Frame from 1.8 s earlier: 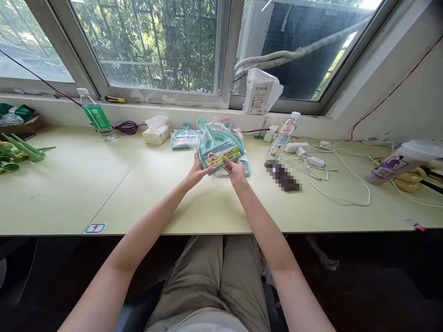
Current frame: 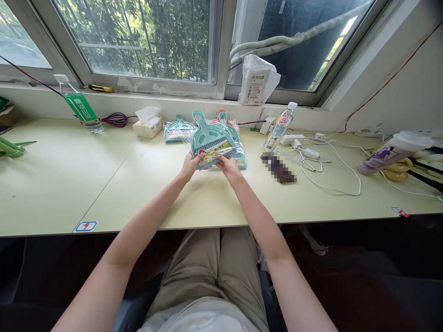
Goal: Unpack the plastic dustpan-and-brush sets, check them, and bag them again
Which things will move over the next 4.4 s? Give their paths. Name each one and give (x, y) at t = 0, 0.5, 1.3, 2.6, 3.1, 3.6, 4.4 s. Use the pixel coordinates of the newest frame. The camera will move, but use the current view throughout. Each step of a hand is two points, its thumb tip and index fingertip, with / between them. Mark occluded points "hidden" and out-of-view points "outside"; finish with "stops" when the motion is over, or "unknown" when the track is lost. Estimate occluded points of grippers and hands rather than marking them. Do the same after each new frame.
bagged teal dustpan-and-brush set: (210, 144) (198, 146) (214, 144) (225, 146) (222, 134) (222, 129) (219, 119)
stack of bagged dustpan sets: (234, 148) (234, 148) (234, 148) (234, 148) (215, 119) (213, 112) (214, 102)
left hand: (207, 153)/(204, 151) (189, 152)/(191, 150) (204, 153)/(206, 149) (214, 161)/(208, 145) unknown
right hand: (215, 152)/(219, 152) (216, 154)/(214, 151) (226, 151)/(229, 147) (239, 158)/(243, 146) (228, 145)/(241, 136) (229, 137)/(230, 130) (225, 130)/(228, 117)

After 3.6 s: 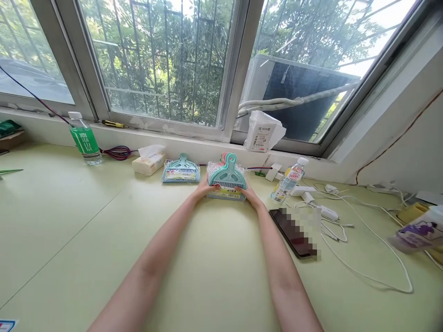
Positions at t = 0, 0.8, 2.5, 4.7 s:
bagged teal dustpan-and-brush set: (228, 177) (225, 165) (232, 168) (234, 179)
stack of bagged dustpan sets: (221, 170) (222, 155) (226, 157) (227, 166)
teal plastic dustpan: (181, 172) (181, 172) (181, 172) (195, 205)
small teal hand brush: (181, 169) (181, 169) (181, 169) (195, 199)
colourful label card: (181, 176) (181, 176) (181, 176) (198, 219)
clear plastic bag: (180, 172) (180, 172) (180, 172) (194, 208)
left hand: (221, 187)/(215, 169) (220, 176)/(213, 161) (220, 167)/(213, 167) (184, 196)/(187, 193)
right hand: (235, 185)/(236, 176) (231, 176)/(235, 162) (227, 193)/(236, 178) (205, 220)/(198, 218)

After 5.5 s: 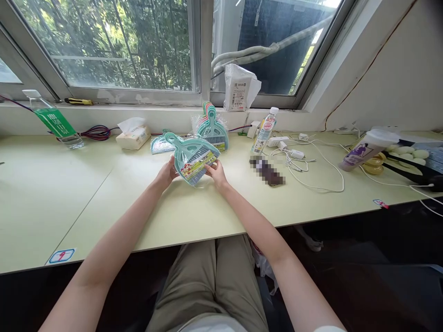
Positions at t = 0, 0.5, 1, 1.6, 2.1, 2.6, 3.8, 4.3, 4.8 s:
teal plastic dustpan: (194, 160) (192, 167) (197, 162) (195, 173) (199, 184) (187, 173) (211, 186) (208, 191) (211, 192)
small teal hand brush: (191, 157) (189, 166) (195, 159) (193, 171) (201, 176) (231, 180) (212, 183) (209, 189) (210, 191)
colourful label card: (199, 164) (198, 171) (201, 164) (233, 170) (236, 168) stops
clear plastic bag: (188, 157) (154, 155) (145, 162) stops
left hand: (174, 154)/(181, 160) (134, 161)/(141, 157) unknown
right hand: (204, 163)/(210, 161) (200, 168)/(205, 161) (207, 164)/(209, 160) (241, 158)/(243, 149) (203, 164)/(205, 170) (230, 161)/(228, 165) (208, 176)/(212, 176) (199, 179)/(204, 180) (201, 182)/(205, 181)

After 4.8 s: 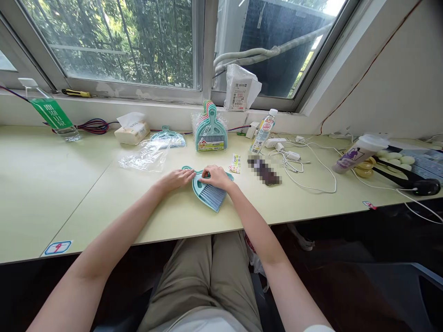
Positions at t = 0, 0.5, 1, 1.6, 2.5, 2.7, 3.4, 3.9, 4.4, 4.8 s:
teal plastic dustpan: (209, 189) (205, 180) (188, 162) (189, 163) (199, 164) (198, 165) (196, 159) (197, 159) (200, 159) (196, 169)
small teal hand brush: (209, 187) (205, 175) (188, 159) (189, 160) (196, 161) (196, 161) (194, 156) (194, 157) (198, 157) (193, 167)
colourful label card: (235, 164) (235, 164) (237, 162) (222, 171) (201, 166) (201, 168) (200, 164) (195, 164) (202, 163) (198, 170)
clear plastic bag: (143, 157) (143, 157) (143, 157) (143, 157) (143, 157) (143, 157) (143, 157) (143, 157) (142, 154) (163, 150)
left hand: (187, 176)/(195, 177) (195, 161)/(200, 161) (184, 162)/(181, 157) (185, 164)/(182, 155) (198, 173)/(195, 160) (197, 174)/(193, 160) (193, 168)/(191, 156) (192, 170)/(191, 161) (158, 159)/(153, 151) (161, 159)/(168, 156)
right hand: (200, 179)/(204, 178) (203, 164)/(207, 165) (224, 166)/(228, 160) (218, 168)/(219, 167) (197, 163)/(206, 152) (202, 161)/(208, 152) (206, 161)/(204, 159) (204, 164)/(205, 161) (207, 166)/(209, 162) (203, 172)/(204, 168)

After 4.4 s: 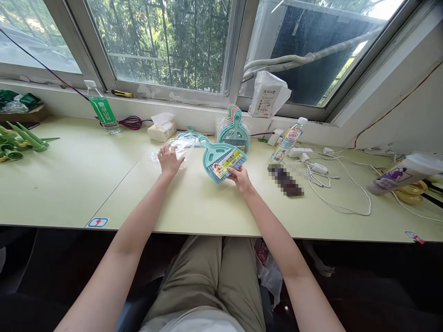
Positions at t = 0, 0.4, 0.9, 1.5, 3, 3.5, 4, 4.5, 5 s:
teal plastic dustpan: (222, 160) (216, 169) (217, 168) (218, 166) (217, 160) (222, 156) (224, 156) (222, 160) (212, 172)
small teal hand brush: (220, 158) (214, 167) (214, 165) (215, 163) (215, 157) (221, 152) (222, 152) (220, 156) (209, 165)
colourful label card: (228, 164) (222, 170) (223, 168) (224, 167) (223, 165) (228, 163) (227, 163) (227, 165) (218, 174)
clear plastic bag: (170, 150) (189, 148) (182, 151) (192, 140) (200, 142) (218, 147) (217, 148) (215, 152) (199, 166)
left hand: (182, 156)/(179, 149) (185, 157)/(192, 154) (179, 152)/(182, 148) (192, 153)/(198, 149) (191, 148)/(175, 136) (211, 158)/(215, 158) (217, 165)/(193, 148) (212, 170)/(218, 167) (210, 170)/(218, 163)
right hand: (228, 167)/(230, 164) (223, 173)/(225, 169) (224, 172)/(225, 168) (223, 170)/(225, 166) (222, 168)/(225, 166) (226, 167)/(228, 165) (226, 167)/(229, 165) (222, 170)/(226, 167) (215, 177)/(217, 172)

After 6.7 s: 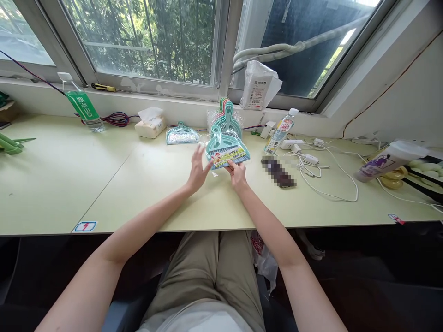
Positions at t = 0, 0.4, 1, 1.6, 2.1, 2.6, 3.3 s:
teal plastic dustpan: (226, 150) (222, 152) (218, 148) (209, 150) (208, 157) (214, 161) (225, 138)
small teal hand brush: (224, 147) (221, 148) (217, 144) (208, 146) (207, 154) (214, 157) (225, 135)
colourful label card: (228, 156) (225, 158) (222, 156) (212, 155) (209, 161) (214, 167) (226, 150)
clear plastic bag: (223, 148) (219, 148) (217, 146) (208, 149) (206, 156) (213, 160) (224, 138)
left hand: (213, 160)/(208, 146) (215, 161)/(216, 158) (211, 159)/(209, 156) (204, 161)/(199, 152) (198, 163)/(200, 160) (205, 159)/(210, 166) (215, 148)/(213, 147)
right hand: (228, 159)/(232, 158) (224, 160)/(228, 157) (219, 163)/(223, 156) (224, 162)/(221, 162) (228, 156)/(227, 157) (228, 164)/(228, 154) (241, 148)/(241, 144)

